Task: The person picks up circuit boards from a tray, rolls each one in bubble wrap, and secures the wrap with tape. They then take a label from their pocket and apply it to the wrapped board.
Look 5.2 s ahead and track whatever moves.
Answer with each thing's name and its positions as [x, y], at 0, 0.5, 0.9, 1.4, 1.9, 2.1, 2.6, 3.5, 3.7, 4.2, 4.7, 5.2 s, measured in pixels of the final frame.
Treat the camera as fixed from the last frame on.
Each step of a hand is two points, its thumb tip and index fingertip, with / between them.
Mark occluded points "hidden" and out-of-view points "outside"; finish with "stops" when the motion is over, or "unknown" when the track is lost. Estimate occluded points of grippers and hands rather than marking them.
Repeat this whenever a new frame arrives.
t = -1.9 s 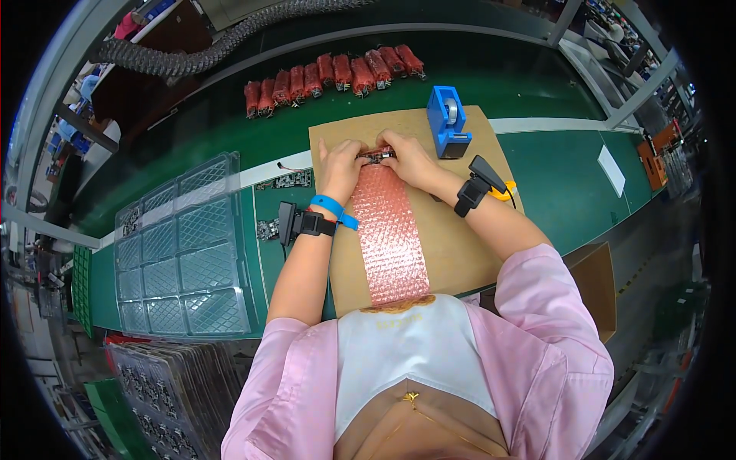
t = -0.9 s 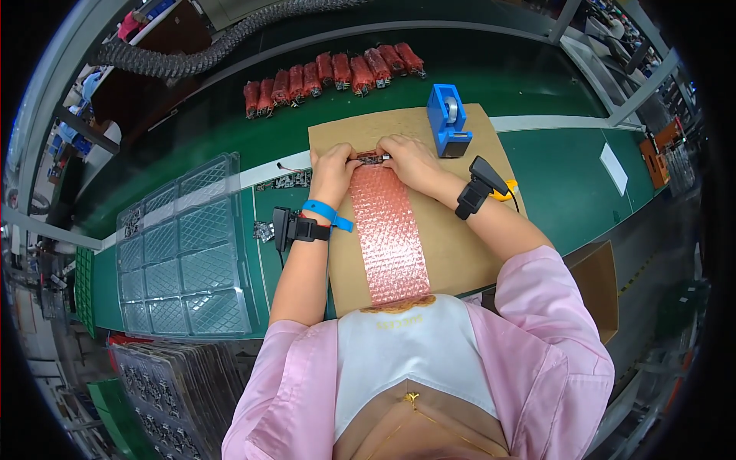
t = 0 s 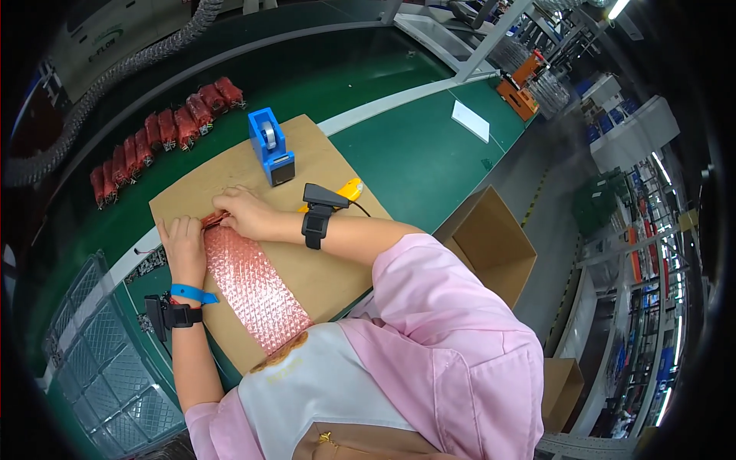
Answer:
pink bubble wrap strip: [253, 285] [267, 284] [268, 283] [266, 280] [259, 278] [272, 285] [275, 277] [285, 283] [274, 281] [270, 287] stops
narrow black circuit board: [144, 325] [144, 325] [144, 325] [144, 325] [144, 325] [144, 325] [144, 325] [144, 325] [160, 248] [250, 235] [202, 214] [212, 223]
left hand: [198, 227]/[197, 227] [220, 238]/[218, 233] [231, 249]/[223, 234] [229, 253]/[214, 233] [220, 266]/[201, 253] [231, 249]/[223, 234] [242, 241]/[239, 230] [256, 236]/[246, 216] [243, 240]/[239, 228] [236, 245]/[234, 242] [235, 248]/[227, 229] [234, 245]/[226, 231]
right hand: [222, 225]/[221, 211] [230, 226]/[227, 217] [242, 222]/[235, 215] [239, 219]/[234, 209] [240, 220]/[235, 209] [238, 219]/[234, 210] [220, 218]/[206, 209] [156, 297]/[143, 303] [181, 225]/[168, 217] [270, 230]/[262, 219] [223, 193]/[216, 189] [218, 212]/[216, 211]

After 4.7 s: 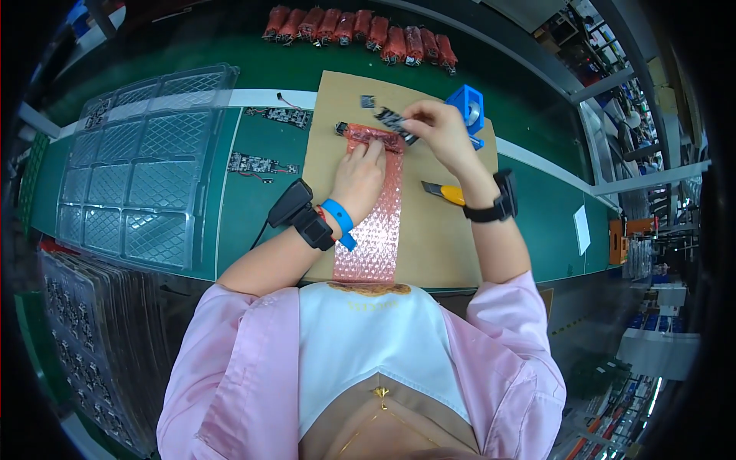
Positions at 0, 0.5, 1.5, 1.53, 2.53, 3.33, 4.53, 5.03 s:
pink bubble wrap strip: [374, 219] [377, 220] [376, 218] [376, 217] [377, 217] [393, 207] [376, 210] [349, 215]
narrow black circuit board: [392, 121] [376, 135] [372, 135] [372, 135] [372, 132] [385, 132] [392, 148] [354, 144]
left hand: [374, 169]/[380, 150] [378, 166]/[379, 150] [371, 166]/[376, 143] [371, 167]/[376, 143] [372, 161]/[373, 138] [387, 166]/[388, 146] [374, 147]/[375, 141] [353, 148]/[354, 135]
right hand: [409, 121]/[406, 114] [379, 130]/[376, 128] [371, 132]/[372, 124] [372, 132]/[372, 124] [399, 144]/[390, 128] [405, 147]/[402, 129] [397, 156]/[396, 141] [371, 155]/[374, 140]

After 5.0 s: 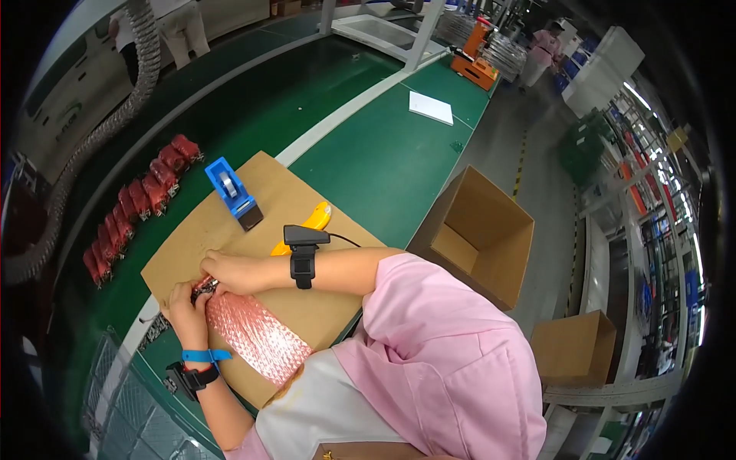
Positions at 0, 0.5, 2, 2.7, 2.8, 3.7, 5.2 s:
narrow black circuit board: [205, 287] [204, 281] [201, 299] [221, 284] [220, 285] [202, 299] [203, 285]
left hand: [205, 293]/[196, 285] [204, 291]/[196, 288] [203, 302]/[194, 301] [215, 288]/[204, 286] [213, 288]/[203, 285] [263, 322]/[229, 297] [241, 361]/[238, 345]

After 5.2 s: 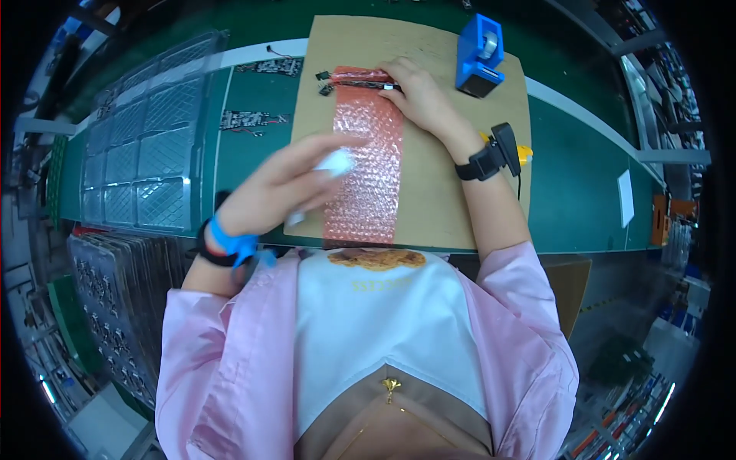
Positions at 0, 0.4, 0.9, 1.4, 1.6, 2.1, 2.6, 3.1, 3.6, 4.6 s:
narrow black circuit board: [361, 84] [361, 87] [362, 83] [352, 88] [375, 75] [366, 78] [366, 77] [362, 82] [361, 86] [360, 89]
small white object: [332, 166] [298, 226] [258, 306] [229, 373] [243, 401] [268, 383] hidden hidden hidden hidden
left hand: [340, 179]/[353, 162] [260, 332]/[273, 324] [280, 319]/[287, 295] [239, 376]/[257, 361] [252, 424]/[272, 405] [268, 415]/[281, 369] [242, 374]/[226, 358] [248, 395]/[241, 377] [220, 354]/[213, 347] [226, 341]/[221, 336]
right hand: [382, 91]/[380, 68] [386, 94]/[382, 72] [388, 92]/[383, 68] [380, 95]/[372, 73] [395, 82]/[389, 61] [393, 82]/[384, 61] [391, 81]/[383, 62] [385, 87]/[378, 66] [386, 92]/[381, 70] [383, 95]/[378, 72]

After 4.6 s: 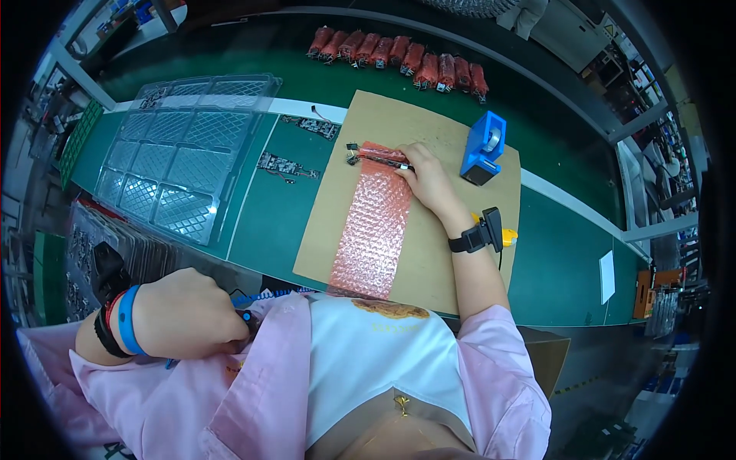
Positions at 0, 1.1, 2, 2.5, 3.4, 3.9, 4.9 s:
pink bubble wrap strip: [374, 224] [390, 217] [376, 228] [374, 225] [372, 221] [368, 225] [394, 245]
narrow black circuit board: [382, 161] [402, 154] [382, 148] [397, 160] [382, 158] [381, 150] hidden
left hand: [224, 343]/[220, 338] [378, 165]/[377, 157] [403, 230]/[406, 189] [387, 156]/[391, 144] [406, 221]/[408, 205] [398, 217]/[392, 179] [406, 208]/[412, 194]
right hand: [400, 171]/[400, 149] [425, 161]/[419, 145] [407, 159]/[403, 140] [401, 168]/[403, 144] [402, 175]/[403, 156] [401, 166]/[402, 150] [301, 159]/[296, 138]

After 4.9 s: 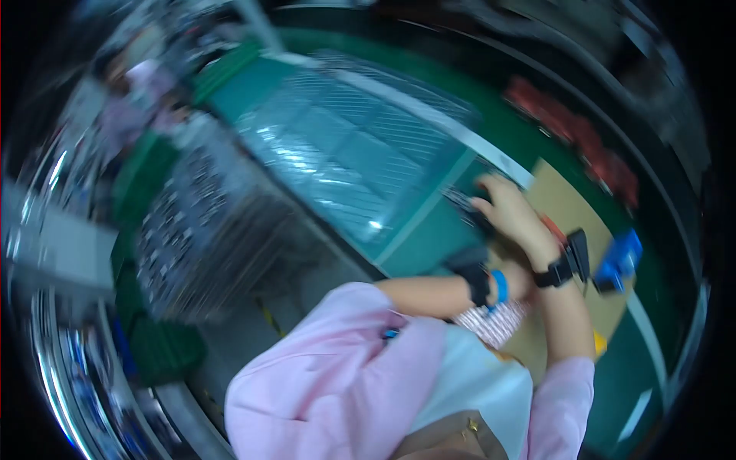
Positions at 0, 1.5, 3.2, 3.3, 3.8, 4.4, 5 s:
pink bubble wrap strip: [506, 308] [513, 293] [514, 291] [514, 291] [509, 285] stops
narrow black circuit board: [469, 208] [573, 228] [546, 228] [544, 227] [544, 236] stops
left hand: [531, 280]/[540, 268] [534, 260]/[548, 241] [530, 257]/[547, 236] [529, 256]/[546, 233] [522, 252]/[537, 233] [535, 239]/[550, 219] [534, 242]/[550, 223]
right hand: [477, 203]/[479, 182] [572, 228]/[568, 219] [551, 231]/[555, 228] [549, 231]/[553, 228] [543, 242]/[547, 234] [552, 244]/[558, 242] [558, 242]/[562, 243]

